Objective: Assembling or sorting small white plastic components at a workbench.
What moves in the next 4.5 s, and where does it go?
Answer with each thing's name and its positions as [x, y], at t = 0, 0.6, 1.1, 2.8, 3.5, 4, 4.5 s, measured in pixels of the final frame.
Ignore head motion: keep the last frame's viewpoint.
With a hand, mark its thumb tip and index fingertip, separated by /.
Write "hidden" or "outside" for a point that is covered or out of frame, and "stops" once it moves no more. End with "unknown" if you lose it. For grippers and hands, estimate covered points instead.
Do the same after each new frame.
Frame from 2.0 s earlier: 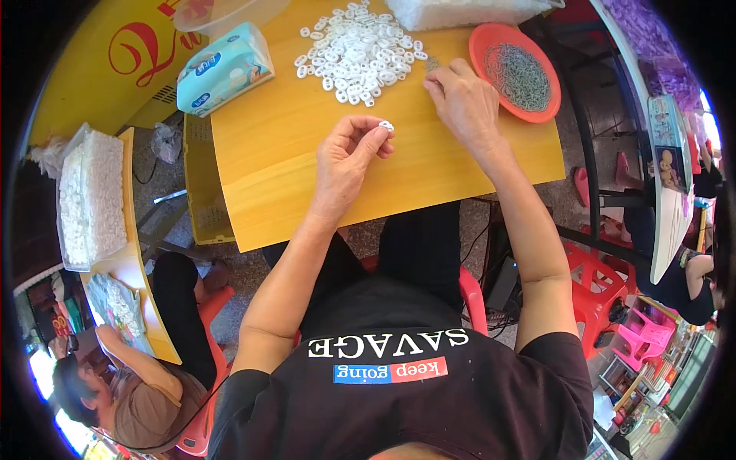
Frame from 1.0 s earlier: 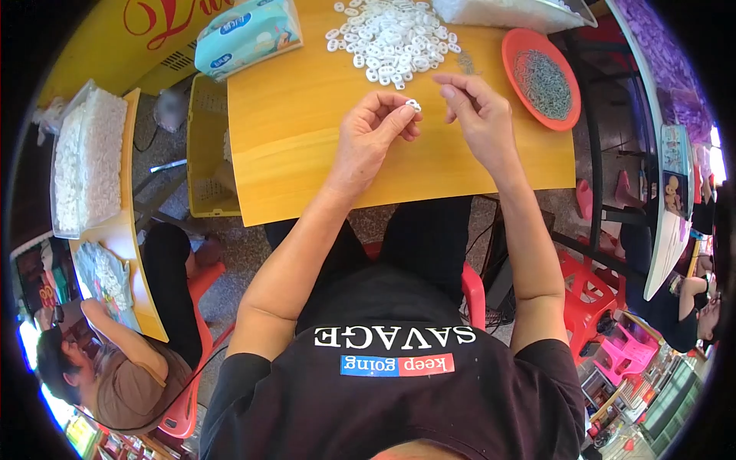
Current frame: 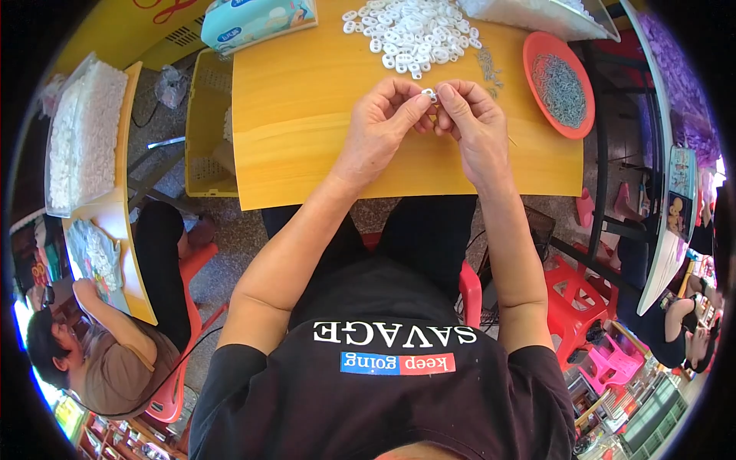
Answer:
white oval plastic shell: [425, 93] [421, 92] [424, 91] [425, 112] [430, 111] [426, 105] [421, 94]
right hand: [446, 89]/[439, 90] [432, 92]/[431, 94] [446, 91]/[439, 86] [429, 91]/[427, 82] [408, 63]/[410, 54] [399, 60]/[399, 47] [445, 88]/[435, 78]

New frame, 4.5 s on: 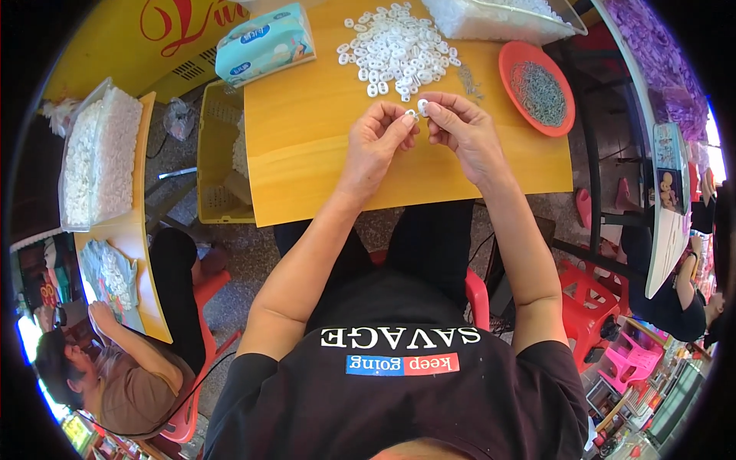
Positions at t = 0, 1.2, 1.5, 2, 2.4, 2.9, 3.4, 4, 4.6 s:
white oval plastic shell: [411, 114] [412, 113] [409, 109] [408, 120] [380, 138] [226, 125] hidden hidden hidden
white plastic insert: [423, 107] [417, 109] [413, 106] [410, 118] hidden hidden hidden hidden hidden
left hand: [409, 116]/[409, 118] [411, 116]/[410, 119] [408, 114]/[407, 117] [409, 127]/[423, 110] [383, 143]/[405, 134] [235, 125]/[214, 107] [336, 127]/[335, 107] [374, 119]/[377, 105] [394, 118]/[393, 108]
right hand: [431, 106]/[422, 99] [421, 113]/[416, 102] [417, 112]/[415, 100] [422, 122]/[422, 87] [397, 138]/[400, 93] [425, 104]/[425, 99] [423, 122]/[423, 116] [397, 107]/[405, 100] [405, 116]/[398, 112]

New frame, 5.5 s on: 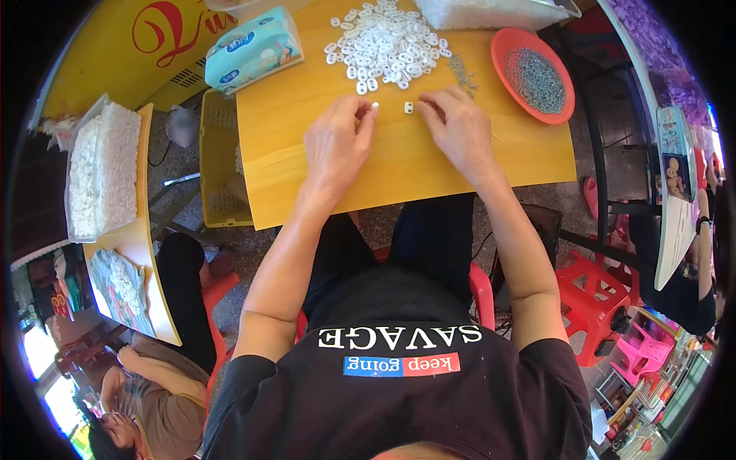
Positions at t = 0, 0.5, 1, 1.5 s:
white plastic insert: [408, 108] [405, 108] [423, 108] [421, 115]
left hand: [374, 112]/[367, 112] [381, 104]/[375, 106] [390, 101]/[383, 96] [420, 117]/[421, 118]
right hand: [423, 105]/[427, 100] [411, 111]/[414, 105] [429, 109]/[423, 101] [428, 119]/[424, 112]

